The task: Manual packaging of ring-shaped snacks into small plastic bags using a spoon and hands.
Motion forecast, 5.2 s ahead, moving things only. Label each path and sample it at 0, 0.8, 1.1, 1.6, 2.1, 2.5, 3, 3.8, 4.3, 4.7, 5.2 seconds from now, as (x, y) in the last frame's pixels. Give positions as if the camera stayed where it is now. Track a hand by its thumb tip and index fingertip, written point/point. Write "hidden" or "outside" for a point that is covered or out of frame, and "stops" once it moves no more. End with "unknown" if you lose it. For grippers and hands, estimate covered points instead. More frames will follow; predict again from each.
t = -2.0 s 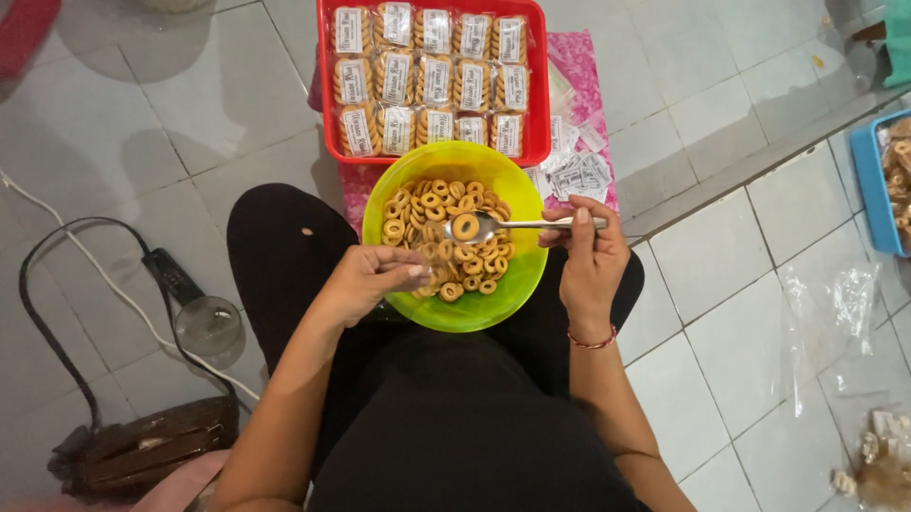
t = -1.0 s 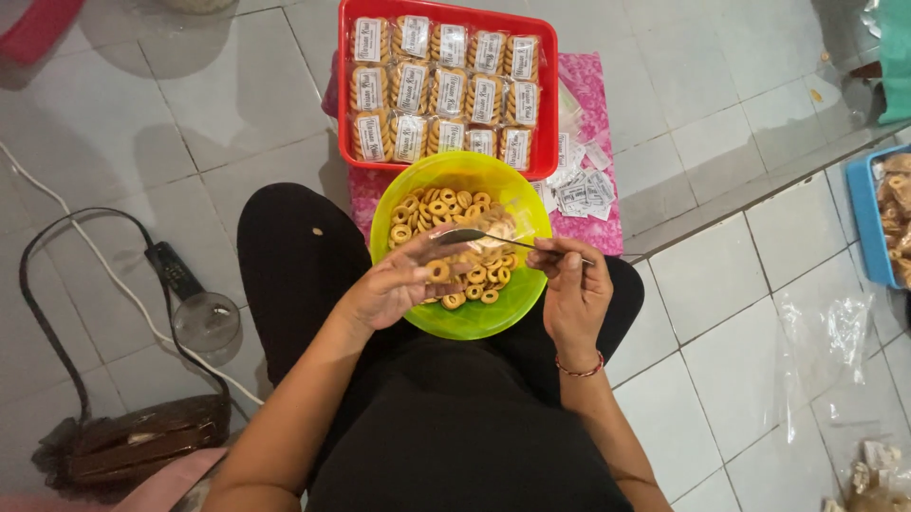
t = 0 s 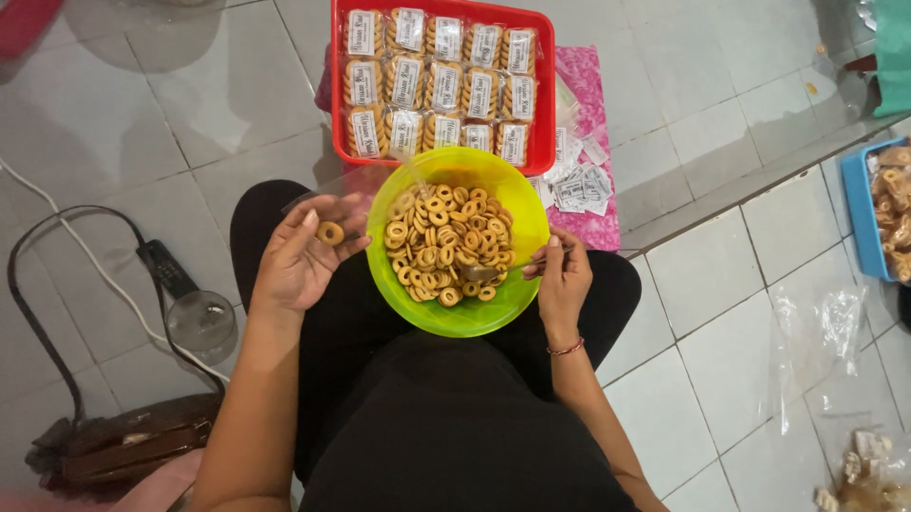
metal spoon: (512, 267) (512, 254) (526, 240) (521, 241) (528, 246) (545, 221) (509, 207) (511, 219) (520, 203) (534, 218) (504, 229)
small clear plastic bag for ring snacks: (347, 210) (359, 201) (358, 205) (429, 206) (424, 207) (425, 209) (431, 214) (447, 218) (439, 206) (324, 170) (330, 173)
left hand: (308, 216)/(326, 198) (311, 213)/(329, 194) (309, 213)/(326, 195) (384, 208)/(403, 198) (378, 208)/(397, 196) (377, 207)/(394, 195) (393, 214)/(410, 200) (416, 217)/(428, 200) (414, 202)/(430, 189) (296, 185)/(306, 156) (301, 192)/(310, 163)
right hand: (557, 239)/(550, 230) (559, 241)/(549, 233) (576, 236)/(565, 229) (574, 231)/(560, 223) (579, 237)/(568, 229) (612, 222)/(601, 210) (563, 211)/(553, 194) (574, 231)/(560, 216) (604, 224)/(584, 212) (582, 231)/(573, 218) (550, 230)/(540, 219)

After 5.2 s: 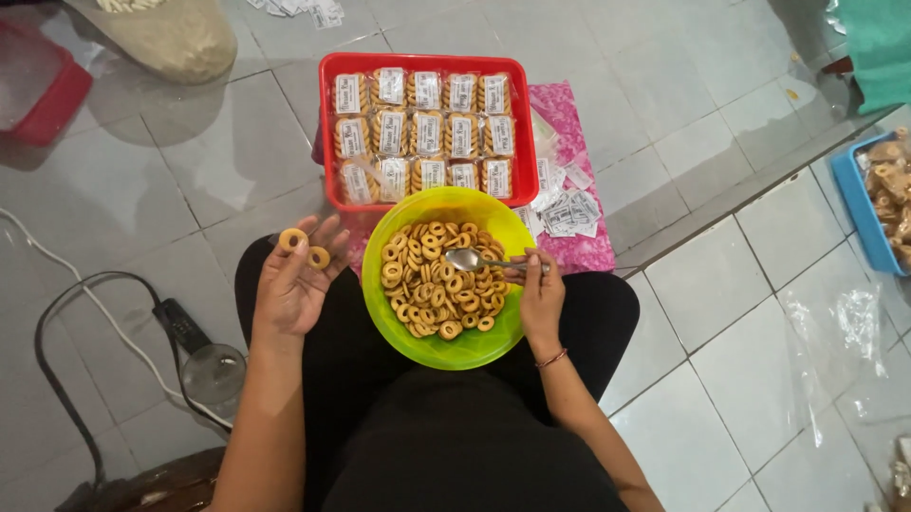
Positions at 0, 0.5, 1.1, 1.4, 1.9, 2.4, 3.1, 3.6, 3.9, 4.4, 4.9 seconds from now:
metal spoon: (495, 263) (483, 246) (469, 241) (475, 251) (506, 284) (548, 267) (504, 255) (488, 263) (549, 246) (494, 290) (494, 281)
small clear plastic bag for ring snacks: (327, 228) (332, 231) (331, 233) (334, 228) (344, 235) (415, 247) (436, 258) (443, 261) (425, 259) (328, 233) (350, 244)
left hand: (302, 247)/(309, 220) (306, 246)/(316, 220) (306, 244)/(314, 219) (309, 243)/(318, 216) (318, 253)/(330, 228) (384, 264)/(395, 244) (408, 262)/(420, 242) (415, 264)/(430, 241) (408, 268)/(416, 240) (307, 262)/(308, 235) (329, 267)/(332, 243)
right hand: (539, 260)/(528, 250) (521, 242)/(512, 233) (504, 238)/(493, 231) (524, 245)/(513, 238) (548, 267)/(537, 257) (611, 255)/(601, 247) (565, 250)/(553, 232) (549, 285)/(534, 264) (638, 270)/(631, 248) (536, 267)/(527, 257) (542, 265)/(530, 257)

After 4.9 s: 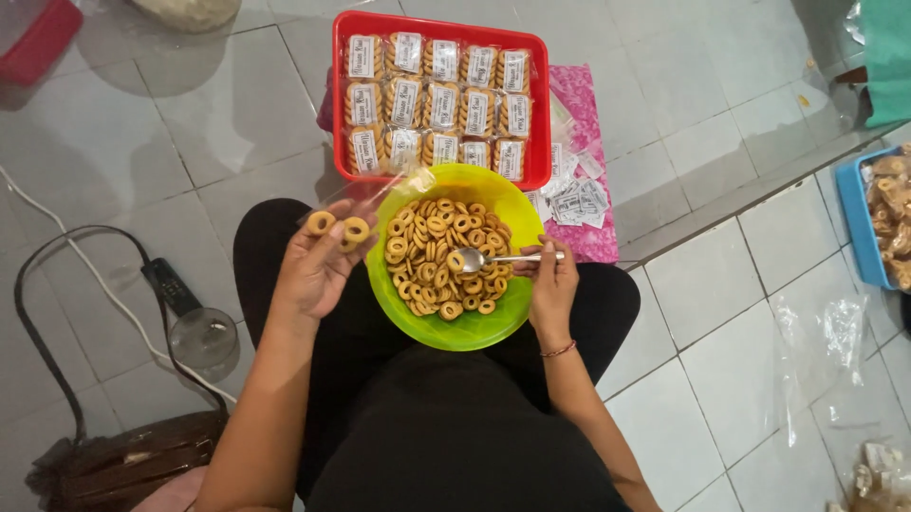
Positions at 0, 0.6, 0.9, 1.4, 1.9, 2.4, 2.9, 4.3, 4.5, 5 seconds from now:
metal spoon: (504, 259) (587, 240) (539, 250) (533, 264) (533, 270) (541, 274) (537, 260) (542, 262) (539, 265) (540, 254)
small clear plastic bag for ring snacks: (363, 208) (437, 240) (457, 256) (481, 263) (490, 273) (498, 279) (487, 281) (496, 261) stops
left hand: (339, 231)/(343, 205) (410, 258)/(419, 237) (433, 265)/(443, 244) (452, 275)/(463, 250) (465, 284)/(472, 262) (466, 291)/(471, 263) (461, 281)/(468, 264) (463, 272)/(470, 253) (466, 275)/(468, 263) (466, 272)/(467, 262)
right hand: (554, 246)/(543, 237) (668, 241)/(658, 225) (603, 247)/(589, 228) (609, 258)/(594, 239) (587, 255)/(578, 236) (606, 225)/(586, 217) (599, 258)/(587, 240) (629, 295)/(610, 270) (622, 291)/(601, 271) (633, 286)/(614, 264)

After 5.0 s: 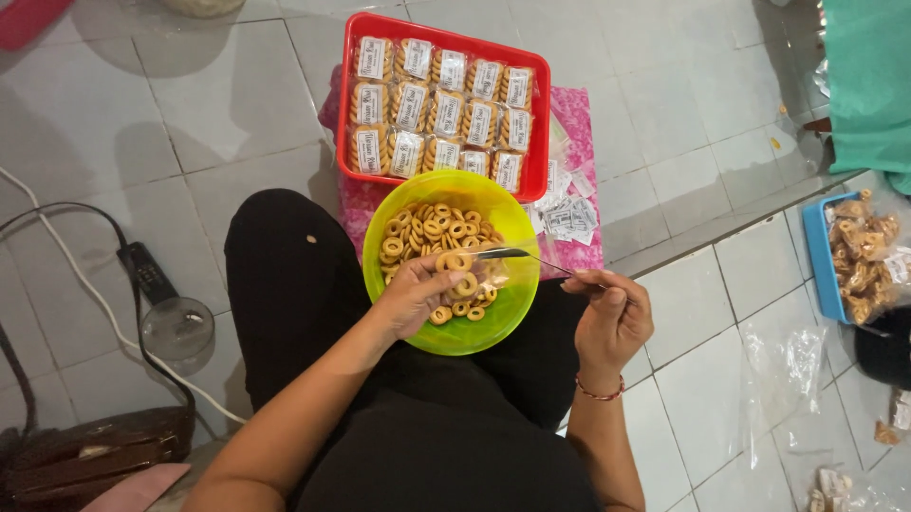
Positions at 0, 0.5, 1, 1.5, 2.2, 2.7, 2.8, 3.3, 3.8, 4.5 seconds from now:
metal spoon: (538, 260) (534, 262) (533, 263) (536, 263) (531, 260) (537, 252) (536, 251) (532, 253) (595, 248) (553, 259)
small clear plastic bag for ring snacks: (487, 267) (487, 264) (486, 262) (489, 260) (489, 260) (494, 255) (490, 255) (492, 253) (401, 208) (349, 192)
left hand: (464, 273)/(466, 264) (467, 266)/(469, 263) (460, 272)/(458, 267) (466, 286)/(470, 264) (466, 262)/(466, 259) (463, 253)/(469, 251) (458, 252)/(467, 243) (456, 249)/(465, 246) (362, 221)/(375, 204) (307, 212)/(318, 189)
right hand: (626, 296)/(607, 275) (610, 296)/(591, 276) (614, 289)/(595, 271) (614, 288)/(595, 270) (601, 285)/(582, 269) (608, 285)/(586, 269) (609, 288)/(587, 269) (605, 291)/(584, 274) (675, 293)/(658, 274) (614, 264)/(596, 255)

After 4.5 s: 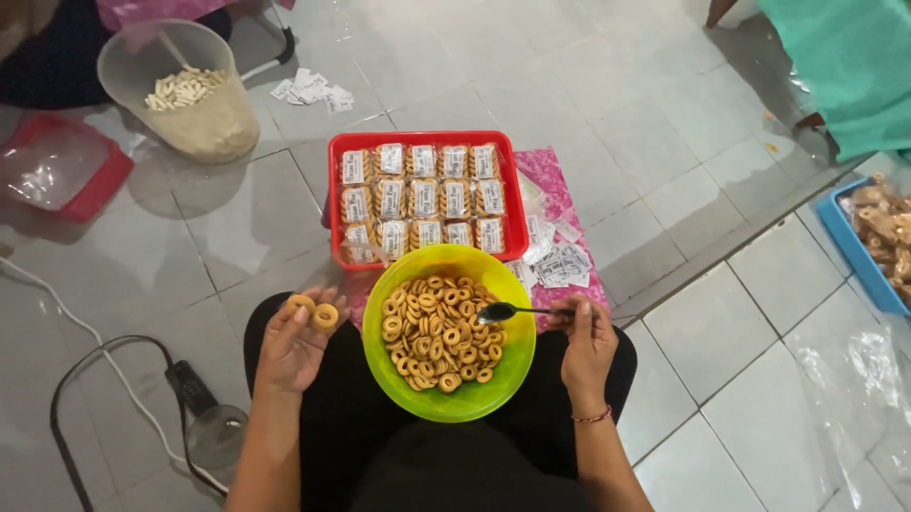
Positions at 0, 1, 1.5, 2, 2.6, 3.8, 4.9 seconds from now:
metal spoon: (532, 310) (511, 315) (506, 326) (503, 294) (496, 313) (533, 329) (511, 328)
right hand: (589, 303)/(571, 298) (520, 320)/(516, 302) (539, 315)/(527, 305) (541, 304)/(528, 288) (537, 308)/(522, 294) (582, 307)/(569, 301) (530, 302)/(523, 306)

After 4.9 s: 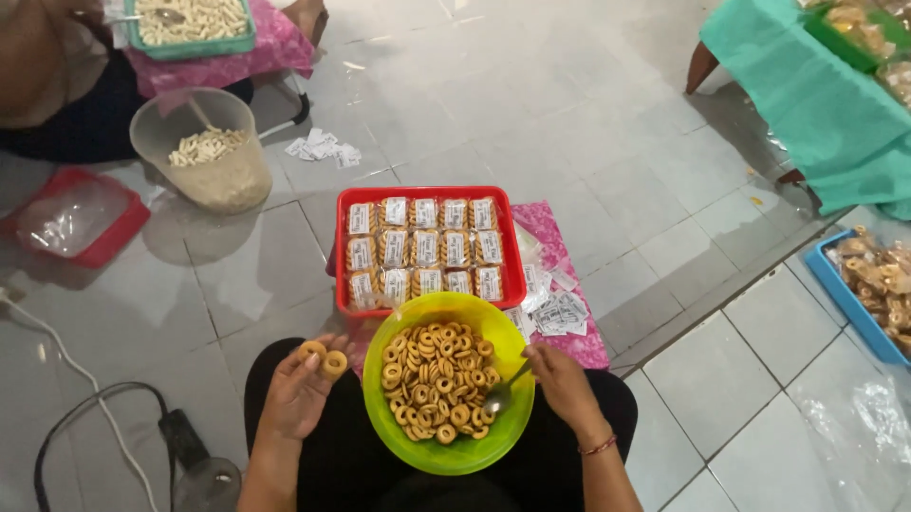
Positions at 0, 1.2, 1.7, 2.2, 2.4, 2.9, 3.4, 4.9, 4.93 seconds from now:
metal spoon: (512, 380) (506, 379) (498, 347) (487, 353) (472, 353) (470, 368) (539, 345) (488, 376) (488, 374)
small clear plastic bag for ring snacks: (349, 336) (369, 347) (377, 345) (378, 346) (377, 346) (382, 348) (415, 363) (449, 374) (449, 374)
left hand: (315, 360)/(327, 340) (336, 367)/(342, 351) (345, 366)/(351, 348) (345, 367)/(350, 352) (345, 368)/(351, 352) (352, 367)/(357, 352) (387, 376)/(393, 367) (416, 385)/(421, 368) (415, 385)/(421, 367)
right hand: (531, 355)/(525, 358) (542, 362)/(524, 370) (543, 356)/(523, 350) (526, 359)/(509, 355) (508, 357)/(493, 354) (505, 358)/(489, 364) (597, 343)/(572, 346) (543, 399)/(525, 389) (545, 400)/(526, 388)

